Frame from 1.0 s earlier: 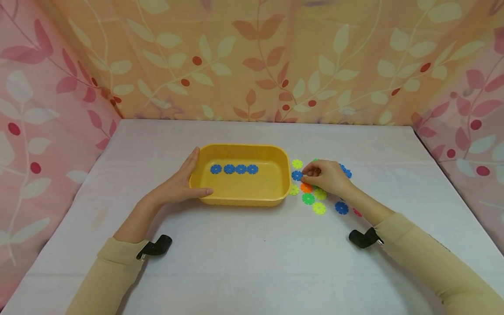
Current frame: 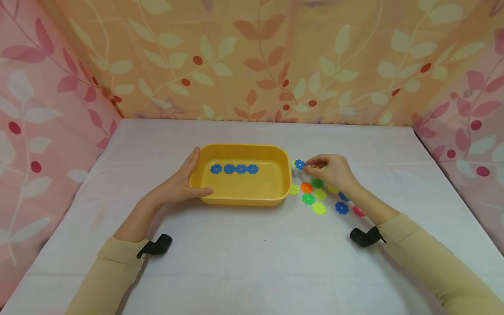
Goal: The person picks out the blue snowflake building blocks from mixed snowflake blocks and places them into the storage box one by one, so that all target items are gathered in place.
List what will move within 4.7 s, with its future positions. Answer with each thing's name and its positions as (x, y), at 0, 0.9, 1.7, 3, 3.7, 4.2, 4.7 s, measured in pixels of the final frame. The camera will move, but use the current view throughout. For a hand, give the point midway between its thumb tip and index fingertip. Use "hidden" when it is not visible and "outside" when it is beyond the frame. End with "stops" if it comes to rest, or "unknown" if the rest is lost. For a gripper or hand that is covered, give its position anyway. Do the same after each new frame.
blue snowflake block: (299, 164) (262, 161) (263, 165) (264, 169) stops
right hand: (304, 169) (267, 164) (266, 167) (267, 171) (268, 172) (269, 171) (262, 168)

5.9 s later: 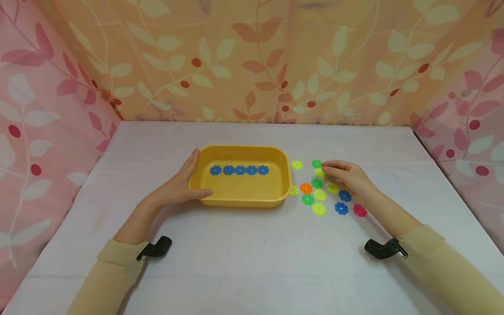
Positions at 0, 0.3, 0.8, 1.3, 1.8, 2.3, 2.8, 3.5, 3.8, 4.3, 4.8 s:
blue snowflake block: (337, 168) (337, 168) (337, 168) (339, 168) (337, 167) (336, 168) (330, 163) (293, 163) (273, 169) (240, 182) (233, 193)
right hand: (323, 166) (339, 167) (347, 171) (344, 171) (343, 171) (344, 173) (337, 165) (300, 166) (279, 171) (245, 182) (238, 194)

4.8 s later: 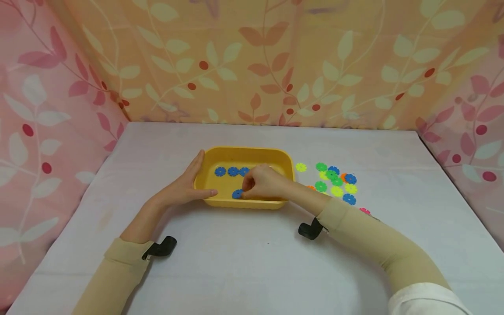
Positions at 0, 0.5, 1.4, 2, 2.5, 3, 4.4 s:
blue snowflake block: (238, 194) (237, 194) (228, 191) (218, 194) (215, 193) stops
right hand: (242, 196) (241, 192) (231, 186) (220, 190) (217, 193) (233, 179) (356, 174)

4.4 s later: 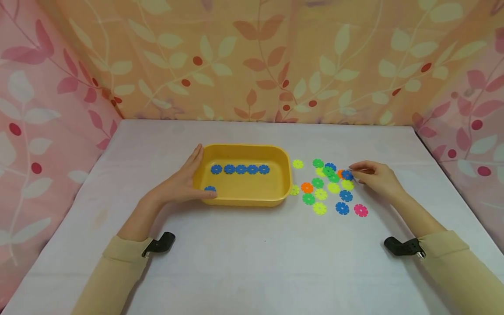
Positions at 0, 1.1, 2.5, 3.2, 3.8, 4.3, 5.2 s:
blue snowflake block: (347, 175) (347, 174) (311, 166) (261, 172) (233, 190) (229, 193) (224, 192)
right hand: (352, 171) (352, 176) (314, 169) (265, 175) (236, 192) (231, 193) (226, 193)

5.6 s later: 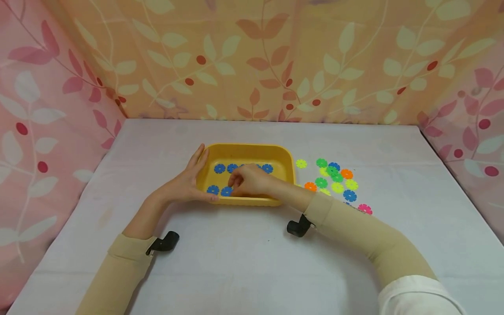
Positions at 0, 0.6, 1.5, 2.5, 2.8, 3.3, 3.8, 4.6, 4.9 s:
blue snowflake block: (334, 166) (334, 166) (334, 166) (335, 167) (334, 166) (333, 165) (320, 160) (262, 170) (247, 181)
right hand: (229, 192) (262, 170) (339, 164) (340, 168) (340, 168) (339, 168) (326, 163) (268, 171) (253, 181)

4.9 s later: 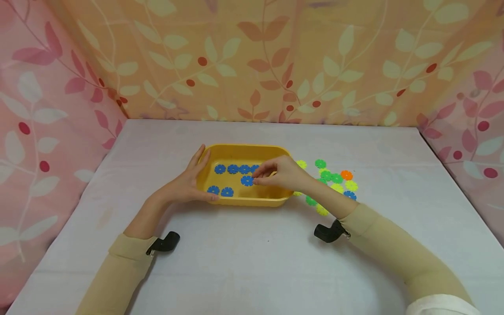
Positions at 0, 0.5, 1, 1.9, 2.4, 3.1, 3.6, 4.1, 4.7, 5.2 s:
blue snowflake block: (247, 181) (246, 193) (248, 195) (241, 194) stops
right hand: (253, 182) (249, 193) (250, 195) (244, 195) (243, 195) (243, 193) (276, 171) (325, 180) (355, 195) (355, 199)

